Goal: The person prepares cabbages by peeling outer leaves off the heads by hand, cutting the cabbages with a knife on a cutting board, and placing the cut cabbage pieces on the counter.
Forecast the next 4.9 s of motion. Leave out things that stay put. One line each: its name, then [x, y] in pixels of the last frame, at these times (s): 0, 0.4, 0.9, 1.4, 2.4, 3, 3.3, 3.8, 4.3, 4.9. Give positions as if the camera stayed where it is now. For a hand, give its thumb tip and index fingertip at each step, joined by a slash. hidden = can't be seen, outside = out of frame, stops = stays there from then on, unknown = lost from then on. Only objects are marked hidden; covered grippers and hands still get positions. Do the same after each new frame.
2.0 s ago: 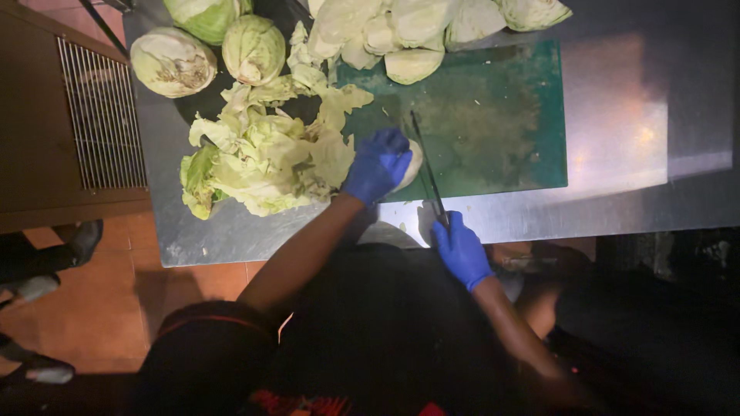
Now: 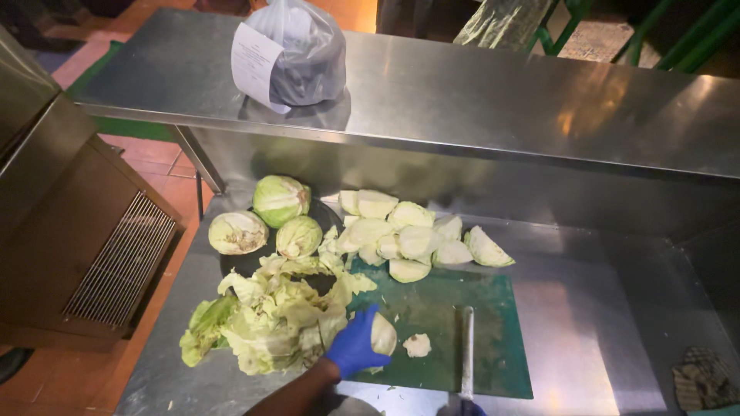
small pale cabbage head: [377, 336] [323, 315] [322, 324] [401, 341] [426, 341] [428, 345] [420, 328] [408, 321] [411, 327] [409, 316]
long kitchen knife: hidden [426, 336] [419, 347] [450, 348] [436, 342] [441, 365] [452, 361] [426, 349] [414, 327] [437, 340]
left hand: [385, 369]/[374, 311] [325, 323]/[300, 291] [326, 351]/[300, 298] [406, 372]/[396, 318] [416, 365]/[431, 326] [420, 363]/[435, 332] [418, 351]/[417, 317] [414, 345]/[399, 316] [403, 353]/[408, 321] [402, 342]/[399, 307]

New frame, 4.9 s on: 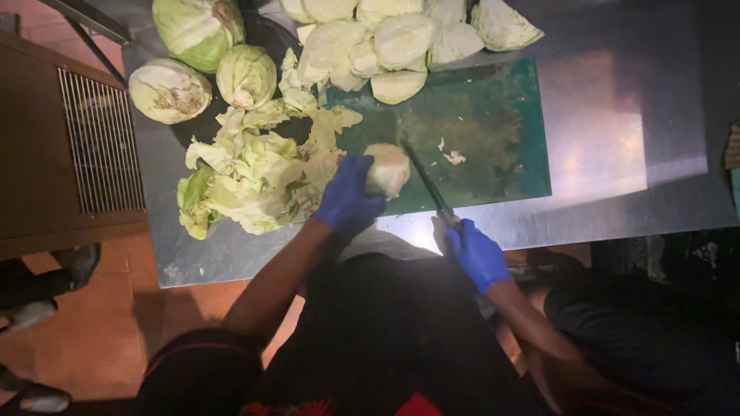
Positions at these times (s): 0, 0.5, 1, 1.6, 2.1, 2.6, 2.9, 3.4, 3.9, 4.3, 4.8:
small pale cabbage head: [385, 170] [396, 179] [404, 177] [390, 174] [369, 178] [328, 156] [243, 159] [397, 192] [403, 198] [392, 206] [397, 203]
long kitchen knife: [427, 183] [409, 182] [422, 172] [426, 189] [475, 179] [358, 213] [396, 195] [469, 161] [477, 135] [445, 141] [421, 154]
left hand: [381, 201]/[371, 162] [390, 203]/[391, 169] [396, 201]/[404, 165] [381, 197]/[379, 161] [377, 209]/[366, 186] [343, 178]/[295, 156] [309, 157]/[253, 127] [426, 204]/[403, 159] [393, 220]/[372, 182] [388, 198]/[384, 176] [383, 193]/[390, 171]
right hand: [446, 230]/[460, 229] [423, 222]/[436, 217] [431, 211]/[444, 209] [439, 230]/[449, 227] [465, 228]/[482, 219] [380, 237]/[385, 222] [378, 234]/[388, 218] [439, 215]/[440, 211] [426, 196]/[430, 183] [408, 202]/[411, 184] [417, 199]/[426, 190]

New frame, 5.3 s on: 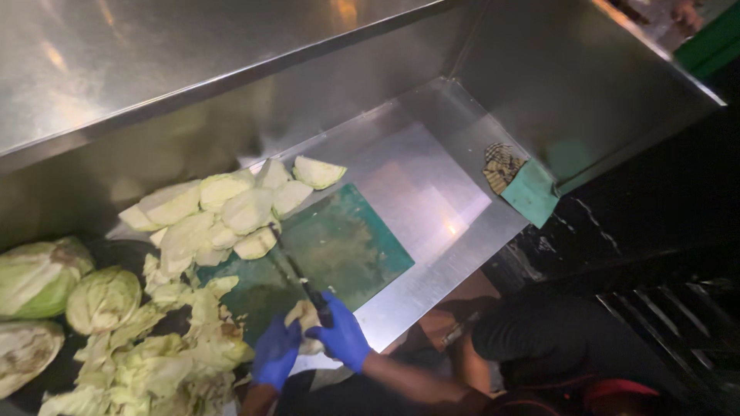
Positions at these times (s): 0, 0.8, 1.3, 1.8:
long kitchen knife: [296, 269] [342, 253] [333, 260] [313, 266]
outer cabbage leaf: hidden [219, 339] [156, 320] [156, 320]
left hand: [294, 324]/[283, 319] [202, 344]/[199, 346] [271, 347]/[236, 329] [303, 334]/[286, 315]
right hand: [311, 329]/[320, 296] [337, 300]/[332, 302] [334, 298]/[329, 304] [323, 314]/[322, 315]

